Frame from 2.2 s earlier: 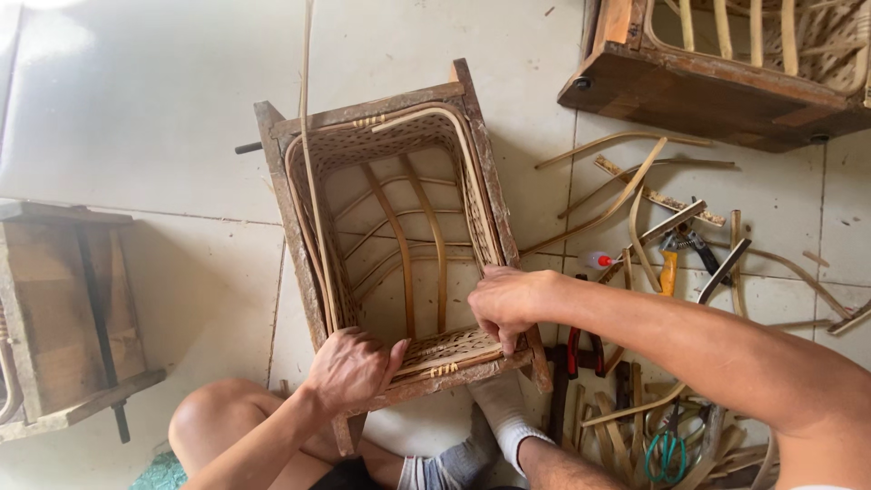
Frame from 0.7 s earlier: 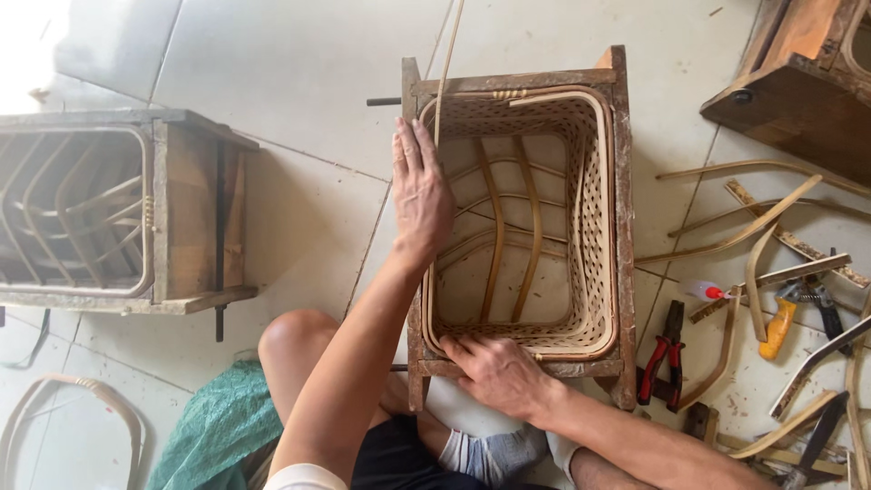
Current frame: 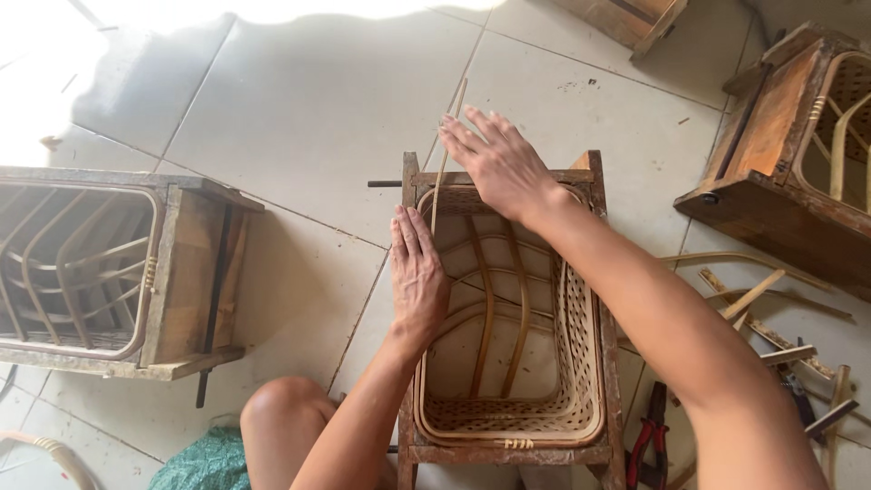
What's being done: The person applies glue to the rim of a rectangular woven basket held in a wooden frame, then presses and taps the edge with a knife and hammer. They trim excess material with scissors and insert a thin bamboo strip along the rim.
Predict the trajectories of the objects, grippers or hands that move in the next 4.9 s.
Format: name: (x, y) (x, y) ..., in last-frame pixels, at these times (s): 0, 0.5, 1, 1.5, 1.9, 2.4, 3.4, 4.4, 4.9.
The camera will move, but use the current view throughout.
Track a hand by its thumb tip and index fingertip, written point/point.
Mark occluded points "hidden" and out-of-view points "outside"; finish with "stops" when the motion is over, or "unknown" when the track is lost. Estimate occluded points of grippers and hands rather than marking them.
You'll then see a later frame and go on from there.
left hand: (423, 269)/(411, 214) (443, 256)/(409, 207) (445, 215)/(398, 183) (439, 216)/(411, 191) (440, 218)/(409, 190) (432, 210)/(411, 203) (423, 216)/(401, 205) (418, 222)/(393, 204) (418, 223)/(399, 211)
right hand: (479, 153)/(444, 130) (485, 197)/(489, 194) (486, 201)/(488, 201) (465, 197)/(467, 174) (449, 197)/(443, 173) (451, 201)/(454, 167) (453, 456)/(460, 440) (532, 205)/(539, 195) (535, 193)/(541, 189)

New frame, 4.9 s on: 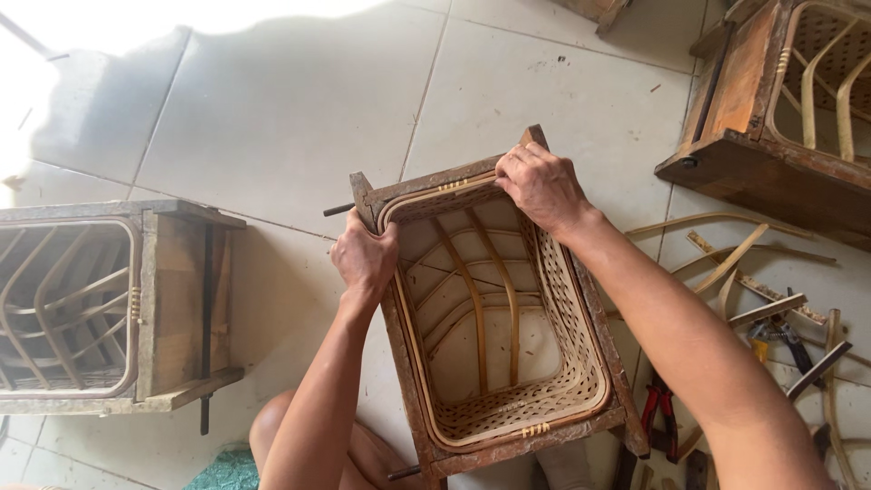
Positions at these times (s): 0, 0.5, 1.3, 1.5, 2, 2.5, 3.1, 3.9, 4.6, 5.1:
woven basket in wooden frame: (490, 306) (494, 299) (491, 300) (489, 294) (493, 297) (475, 292) (472, 295) (493, 307) (468, 278) (459, 261)
long thin bamboo rim strip: (418, 365) (420, 365) (411, 359) (415, 352) (422, 356) (404, 342) (403, 345) (419, 371) (404, 328) (392, 316)
pruning shears with yellow and black handles: (773, 336) (773, 336) (773, 336) (773, 336) (773, 336) (773, 336) (766, 339) (844, 415) (801, 386) (797, 375)
left hand: (389, 228)/(368, 219) (435, 194)/(457, 176) (437, 193)/(452, 168) (441, 190)/(458, 170) (437, 194)/(456, 167) (442, 195)/(454, 182) (436, 190)/(449, 178) (423, 193)/(443, 178) (434, 180)/(441, 182) (427, 168)/(429, 162)
right hand: (499, 182)/(504, 178) (515, 180)/(536, 133) (527, 181)/(547, 152) (528, 180)/(550, 149) (519, 177)/(535, 151) outside (725, 343)/(791, 335) outside/(789, 400) (756, 390)/(798, 396) (805, 468)/(813, 462)

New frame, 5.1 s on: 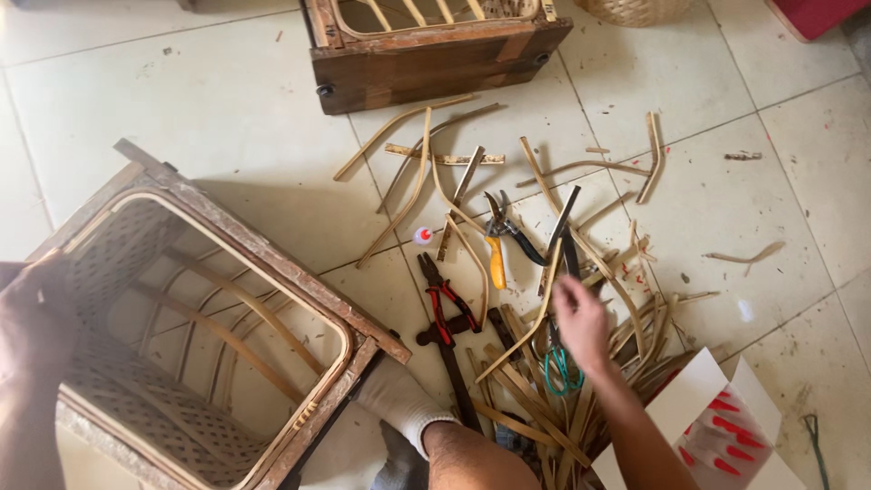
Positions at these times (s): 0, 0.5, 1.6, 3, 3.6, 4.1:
woven basket in wooden frame: (191, 333) (200, 342) (191, 330) (183, 344) (208, 317) (204, 321)
long thin bamboo rim strip: (139, 442) (145, 448) (138, 438) (131, 452) (156, 418) (151, 423)
red and black pliers: (442, 293) (454, 293) (459, 289) (459, 289) (457, 278) (455, 280)
left hand: (56, 276)/(61, 267) (55, 282)/(73, 278) (48, 270)/(63, 271) (43, 272)/(60, 268) (28, 255)/(46, 232) (50, 254)/(58, 229)
right hand: (556, 291)/(560, 281) (455, 318)/(466, 288) (479, 364)/(480, 354) (487, 248)/(527, 227) (457, 297)/(462, 277) (467, 293)/(470, 275)

